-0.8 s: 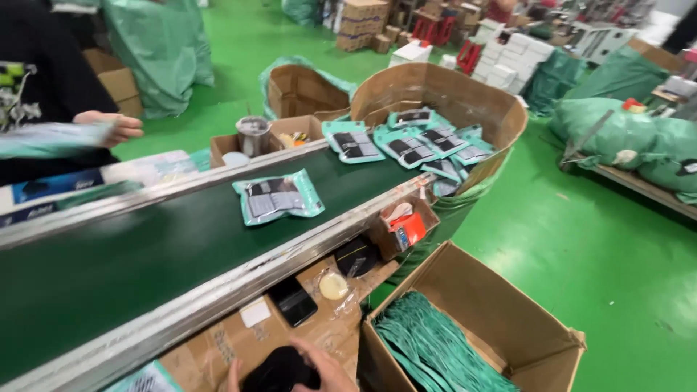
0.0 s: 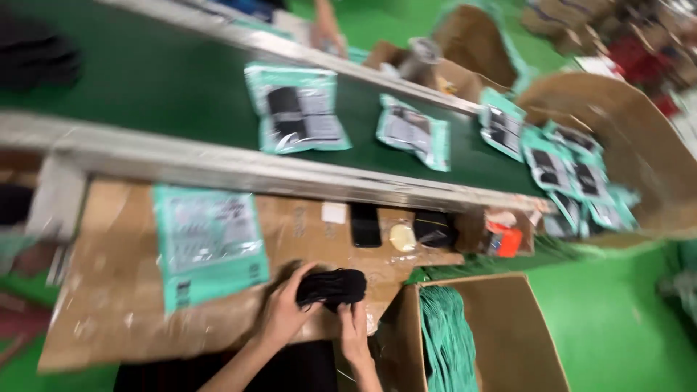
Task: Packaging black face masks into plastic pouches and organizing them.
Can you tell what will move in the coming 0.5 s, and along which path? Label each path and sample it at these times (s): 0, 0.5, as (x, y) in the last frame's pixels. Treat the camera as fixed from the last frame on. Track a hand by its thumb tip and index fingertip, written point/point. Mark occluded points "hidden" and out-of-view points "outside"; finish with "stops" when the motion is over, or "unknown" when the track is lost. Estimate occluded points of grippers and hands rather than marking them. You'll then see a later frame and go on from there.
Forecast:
stack of black face masks: (331, 287) (354, 293)
left hand: (322, 304)/(312, 264) (311, 307)/(303, 274)
right hand: (342, 308)/(351, 283) (374, 309)/(379, 304)

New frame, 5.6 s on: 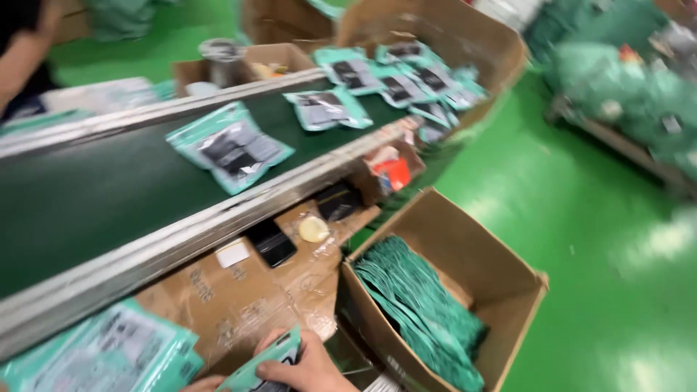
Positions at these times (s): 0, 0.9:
bunch of empty teal plastic pouches: (265, 368) (141, 348)
right hand: (262, 378)/(265, 361) (205, 350)/(208, 321)

